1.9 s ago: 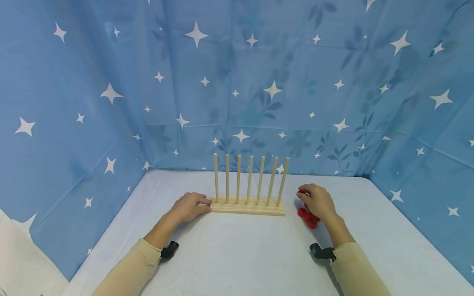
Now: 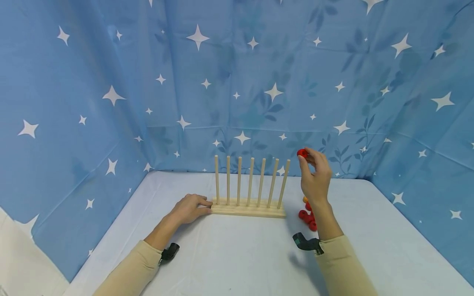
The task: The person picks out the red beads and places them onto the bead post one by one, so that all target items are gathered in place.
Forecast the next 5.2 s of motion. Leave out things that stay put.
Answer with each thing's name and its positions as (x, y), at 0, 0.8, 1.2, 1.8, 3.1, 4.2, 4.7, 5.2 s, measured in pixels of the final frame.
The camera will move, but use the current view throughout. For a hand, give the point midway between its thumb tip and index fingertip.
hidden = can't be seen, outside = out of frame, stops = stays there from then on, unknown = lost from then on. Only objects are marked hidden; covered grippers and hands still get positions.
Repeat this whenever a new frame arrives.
red wooden bead: (302, 153) (271, 151) (258, 153) (239, 154) (222, 156) (217, 155) stops
right hand: (306, 153) (275, 151) (261, 152) (241, 154) (224, 156) (218, 155) stops

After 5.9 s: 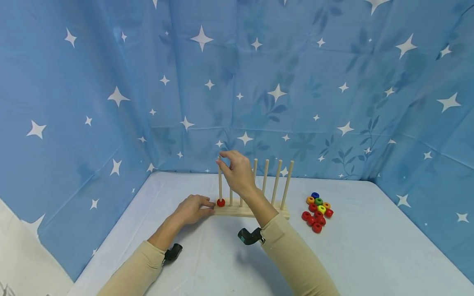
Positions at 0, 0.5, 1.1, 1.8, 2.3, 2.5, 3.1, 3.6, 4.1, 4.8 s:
right hand: (220, 158) (222, 158) (236, 160) (260, 163) (273, 160) (279, 158) (294, 156) (301, 157) (307, 164) (303, 187)

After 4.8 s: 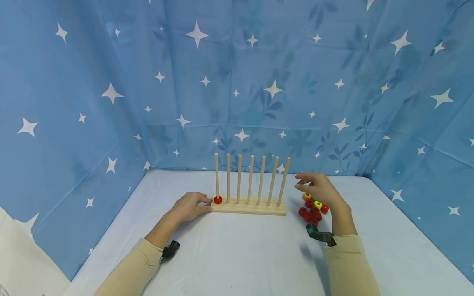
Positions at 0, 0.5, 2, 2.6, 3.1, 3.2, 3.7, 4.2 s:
red wooden bead: (302, 211) (302, 211) (299, 208) (299, 196) (299, 180) (299, 176) (299, 168) (296, 162)
right hand: (299, 183) (304, 198) (302, 211) (301, 198) (301, 180) (301, 177) (302, 168) (299, 162)

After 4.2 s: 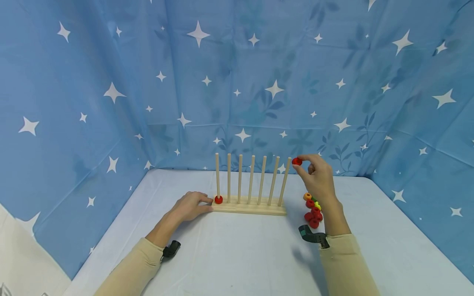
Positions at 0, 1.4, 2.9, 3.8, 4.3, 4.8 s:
red wooden bead: (297, 162) (287, 153) (254, 152) (235, 153) (230, 150) (222, 151)
right hand: (300, 162) (289, 154) (256, 152) (238, 153) (232, 151) (224, 151)

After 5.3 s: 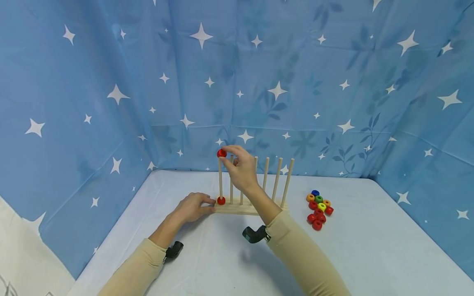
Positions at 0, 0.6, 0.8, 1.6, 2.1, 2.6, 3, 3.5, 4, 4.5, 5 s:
red wooden bead: (221, 153) (220, 153) (220, 153) (220, 154) (219, 157) (221, 196) stops
right hand: (223, 153) (221, 153) (221, 153) (220, 153) (220, 156) (220, 156) (225, 153) (244, 156) (259, 161) (270, 159) (285, 157)

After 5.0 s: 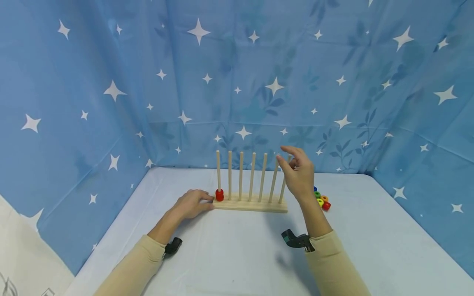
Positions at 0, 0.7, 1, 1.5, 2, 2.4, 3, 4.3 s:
right hand: (282, 153) (298, 151) (305, 150) (312, 153) (313, 161) (312, 170) (307, 188) (309, 209)

